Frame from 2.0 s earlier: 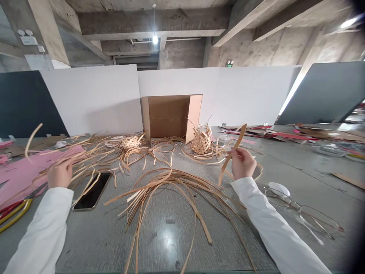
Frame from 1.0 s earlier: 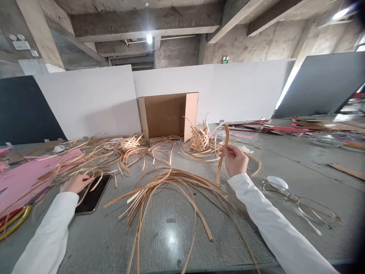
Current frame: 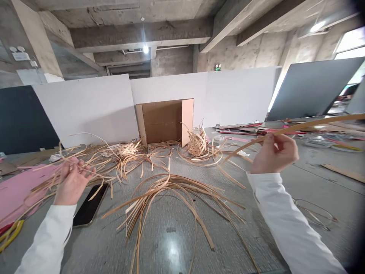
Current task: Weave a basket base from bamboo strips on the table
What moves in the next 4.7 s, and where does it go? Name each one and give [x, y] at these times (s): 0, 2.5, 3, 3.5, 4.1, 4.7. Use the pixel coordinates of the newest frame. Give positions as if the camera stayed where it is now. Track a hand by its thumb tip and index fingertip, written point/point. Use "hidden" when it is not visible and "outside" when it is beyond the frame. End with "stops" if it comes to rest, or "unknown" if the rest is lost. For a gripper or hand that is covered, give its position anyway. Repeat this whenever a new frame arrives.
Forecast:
wide tan bamboo strip: [282, 132] [241, 156] stops
thin long bamboo strip: [86, 135] hidden hidden hidden [138, 137] [157, 164]
slender bamboo strip: hidden [142, 151] [138, 148] [150, 155] [170, 156] [172, 161]
right hand: [266, 134]/[269, 135] [130, 154]/[128, 150] [128, 152]/[126, 149] [150, 147]/[149, 147] [172, 172]/[172, 174] [189, 174]/[183, 176]

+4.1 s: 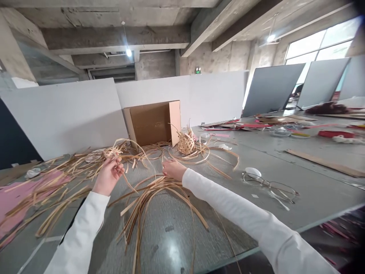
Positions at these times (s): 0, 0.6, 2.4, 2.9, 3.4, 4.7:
bundle of curved bamboo strips: [161, 185] [161, 185] hidden [152, 187] [154, 181] [164, 173]
thin long bamboo strip: [130, 142] [151, 166] hidden hidden hidden hidden
left hand: [120, 159]/[117, 153] [141, 182]/[141, 176] unknown
right hand: [166, 173]/[166, 175] [182, 173]/[176, 175] [157, 154]/[153, 156] [163, 195]/[160, 170] [174, 181]/[175, 180] [189, 173]/[189, 171]

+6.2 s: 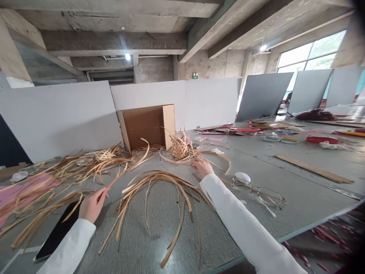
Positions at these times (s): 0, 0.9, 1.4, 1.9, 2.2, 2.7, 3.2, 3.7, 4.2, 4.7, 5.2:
curled bamboo strip: [130, 169] [137, 178] [142, 185] [143, 185] [142, 184] [141, 182] [141, 181] [138, 178] [151, 196] [154, 202] [156, 201]
long looped bamboo strip: [181, 162] [199, 146] [153, 189] [157, 195] [157, 194] [159, 194] [159, 189] [170, 164] [178, 154] [162, 172] [147, 182]
left hand: [106, 191]/[109, 191] [111, 194]/[113, 194] [112, 195]/[116, 194] [116, 197]/[117, 193] [111, 191]/[113, 186] [113, 191]/[111, 187] [113, 193]/[111, 187] [107, 189]/[109, 188] [111, 192]/[113, 190] [114, 196]/[117, 193] [116, 196]/[121, 186]
right hand: [192, 165]/[191, 166] [215, 146]/[212, 145] [182, 160]/[179, 161] [178, 164]/[175, 165] [177, 167]/[171, 164] [174, 171]/[168, 170] [177, 165]/[173, 165] [192, 155]/[189, 154] [191, 159]/[188, 156] [179, 169]/[174, 169] [171, 176]/[167, 178]

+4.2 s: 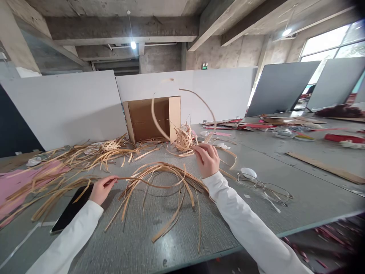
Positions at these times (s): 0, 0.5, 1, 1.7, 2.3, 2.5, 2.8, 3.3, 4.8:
long looped bamboo strip: [182, 146] [166, 163] [151, 172] [141, 183] [134, 174] [134, 171] [134, 169] [134, 169] [105, 161]
left hand: [117, 180]/[119, 178] [119, 183]/[122, 181] [121, 183]/[126, 174] [132, 187]/[135, 182] [115, 176]/[115, 169] [110, 173]/[109, 165] [103, 172]/[109, 165] [102, 173]/[109, 164] [116, 177]/[113, 172]
right hand: [196, 151]/[193, 148] [183, 160]/[178, 160] [174, 167]/[171, 169] [161, 185]/[155, 181] [164, 181]/[155, 175] [163, 182]/[155, 172] [166, 183]/[158, 168] [167, 182]/[159, 168] [170, 174]/[170, 176]

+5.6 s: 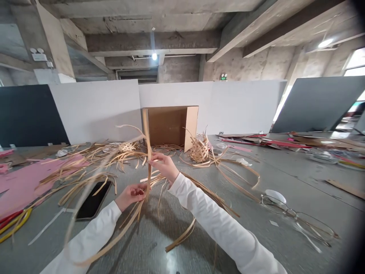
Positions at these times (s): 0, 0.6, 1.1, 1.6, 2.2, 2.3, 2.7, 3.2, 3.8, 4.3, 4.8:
long looped bamboo strip: [140, 205] [141, 201] [143, 198] [149, 193] [157, 186] [158, 187] [159, 185] [157, 185] [157, 181] [149, 172] [145, 177]
left hand: [146, 197]/[150, 188] [146, 196]/[146, 194] [145, 197]/[150, 186] [145, 203]/[149, 192] [145, 206]/[148, 195] [144, 206]/[148, 195] [143, 206]/[148, 202] [141, 203]/[147, 199] [140, 200]/[146, 196] [122, 187]/[125, 186] [117, 192]/[124, 189]
right hand: [147, 162]/[149, 163] [152, 160]/[157, 161] [152, 157]/[154, 153] [168, 145]/[173, 139] [196, 130]/[191, 131] [197, 129]/[192, 129] [201, 131]/[201, 127] [213, 130]/[215, 125] [216, 130]/[223, 122] [209, 139]/[216, 134] [208, 139]/[214, 136]

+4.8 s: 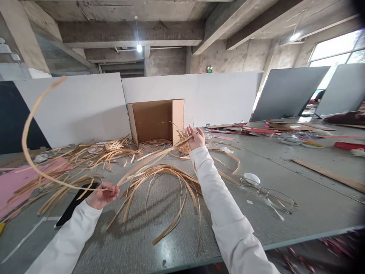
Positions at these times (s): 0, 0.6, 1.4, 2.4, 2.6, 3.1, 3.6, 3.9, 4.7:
long looped bamboo strip: [131, 175] [132, 175] [102, 159] [97, 179] [88, 158] [80, 155] [84, 159] [85, 158] [120, 176]
narrow curved bamboo strip: hidden hidden hidden hidden hidden [162, 182] [191, 172] [190, 151] [178, 153]
left hand: [102, 193]/[110, 189] [114, 182]/[118, 181] [90, 169]/[97, 163] [110, 177]/[108, 163] [90, 169]/[82, 158] [82, 170]/[71, 159] [80, 169]/[73, 159] [84, 170]/[75, 159] [117, 181]/[125, 176]
right hand: [192, 132]/[198, 128] [194, 126]/[196, 123] [209, 129]/[212, 130] unknown

